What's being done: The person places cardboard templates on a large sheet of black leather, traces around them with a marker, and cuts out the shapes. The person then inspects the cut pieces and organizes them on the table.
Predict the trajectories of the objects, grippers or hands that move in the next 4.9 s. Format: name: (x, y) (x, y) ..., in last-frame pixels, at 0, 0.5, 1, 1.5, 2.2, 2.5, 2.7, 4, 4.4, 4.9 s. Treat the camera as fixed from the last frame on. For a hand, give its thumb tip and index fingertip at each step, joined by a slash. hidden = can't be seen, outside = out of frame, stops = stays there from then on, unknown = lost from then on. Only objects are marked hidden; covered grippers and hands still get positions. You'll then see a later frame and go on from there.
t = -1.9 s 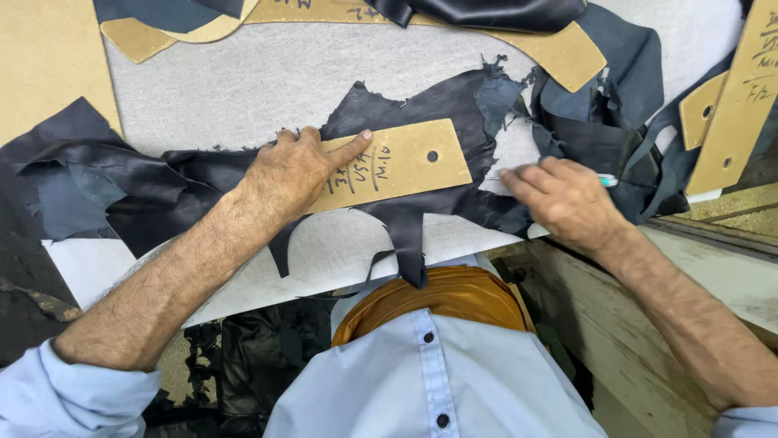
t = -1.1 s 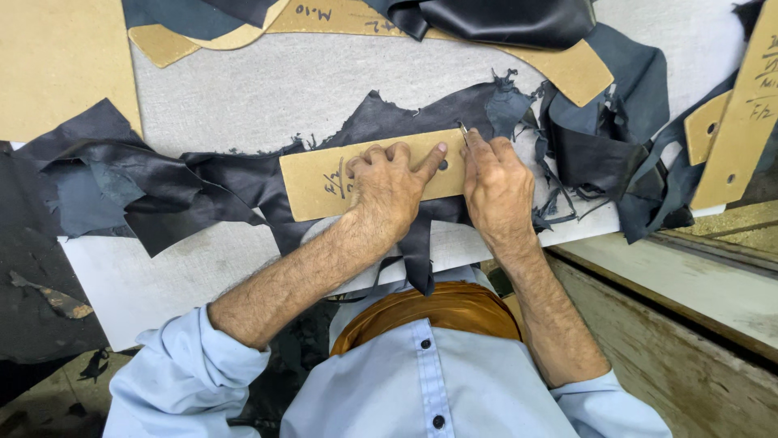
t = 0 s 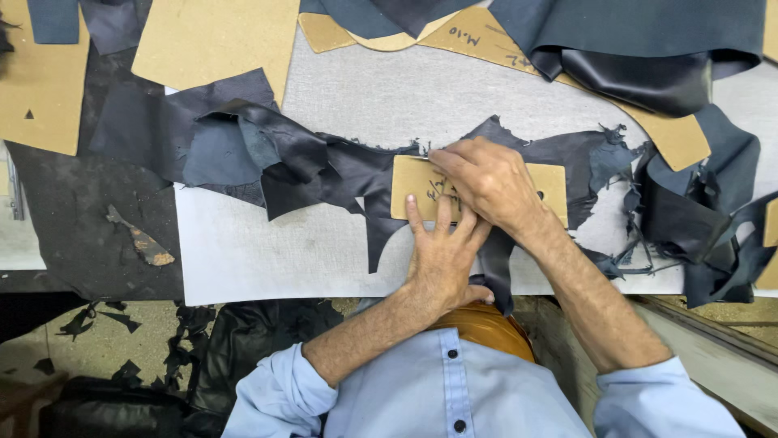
teal-handled cutting knife: (428, 156) (482, 180) (641, 208) (484, 254) (429, 267) (410, 272) (467, 289) (427, 276) (489, 278) (480, 250)
rectangular black leather piece: hidden hidden hidden hidden hidden hidden hidden (459, 184) (421, 173) (428, 238)
left hand: (487, 299)/(489, 211) (474, 314)/(468, 233) (444, 319)/(442, 227) (430, 178)/(463, 154) (454, 210)/(525, 182) (459, 214)/(521, 178) (444, 217)/(498, 182) (406, 195)/(390, 157) (408, 184)/(416, 179) (391, 281)/(380, 279)
right hand: (439, 167)/(430, 147) (401, 183)/(385, 156) (563, 203)/(549, 179) (474, 254)/(483, 234) (399, 204)/(395, 205) (410, 286)/(418, 263) (452, 295)/(468, 280) (408, 267)/(416, 259) (465, 253)/(473, 250) (462, 230)/(463, 223)

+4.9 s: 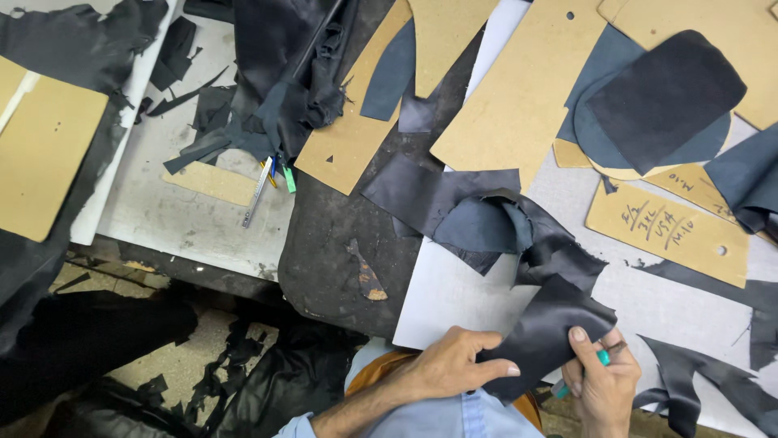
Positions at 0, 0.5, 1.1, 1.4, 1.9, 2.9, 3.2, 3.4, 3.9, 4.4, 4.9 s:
teal-handled cutting knife: (596, 361) (595, 375) (652, 394) (673, 398) (651, 437) outside (564, 281) (550, 286) (523, 271) (562, 290) (597, 323)
rectangular black leather piece: (547, 335) (549, 339) (615, 343) (631, 348) (623, 383) (679, 382) (630, 243) (588, 225) (583, 219) (592, 222) (642, 218)
rectangular black leather piece: (411, 195) (411, 195) (411, 199) (390, 157) (756, 228) (624, 209) (598, 185) hidden hidden hidden hidden
left hand: (514, 369)/(494, 363) (406, 211)/(392, 187) (374, 189)/(361, 186) (319, 183)/(291, 138) (588, 255)/(607, 228) (511, 183)/(513, 168) (518, 158)/(514, 167) (520, 173)/(505, 172) (513, 173)/(506, 169) (531, 177)/(525, 169) (599, 204)/(614, 193)
right hand: (578, 335)/(578, 329) (572, 346)/(575, 336) (632, 356)/(636, 368) (652, 361)/(658, 359) (641, 401)/(648, 389) (706, 407)/(714, 404) (561, 277)/(587, 250) (526, 271)/(564, 249) (509, 259)/(560, 247) (545, 272)/(601, 256) (584, 299)/(627, 290)

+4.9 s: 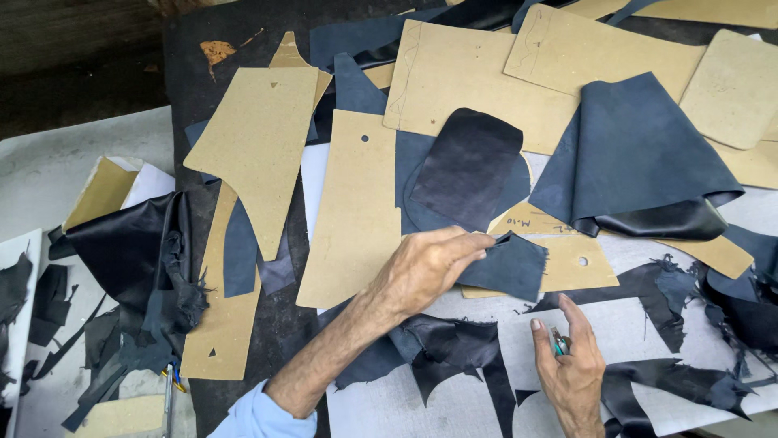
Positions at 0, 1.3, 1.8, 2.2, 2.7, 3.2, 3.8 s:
rectangular cardboard template with hole and writing: (559, 264) (559, 264) (559, 264) (559, 264) (516, 257) (536, 300) outside
teal-handled cutting knife: (558, 344) hidden (577, 351) (536, 349) (576, 274) (647, 343) outside
rectangular black leather piece: (504, 265) hidden (235, 66) (226, 84) (226, 84) (226, 84) hidden
right hand: (536, 326)/(565, 301) (542, 316)/(572, 297) (546, 322)/(574, 300) (522, 337)/(544, 312) (553, 270)/(602, 249) (602, 319)/(597, 312) outside

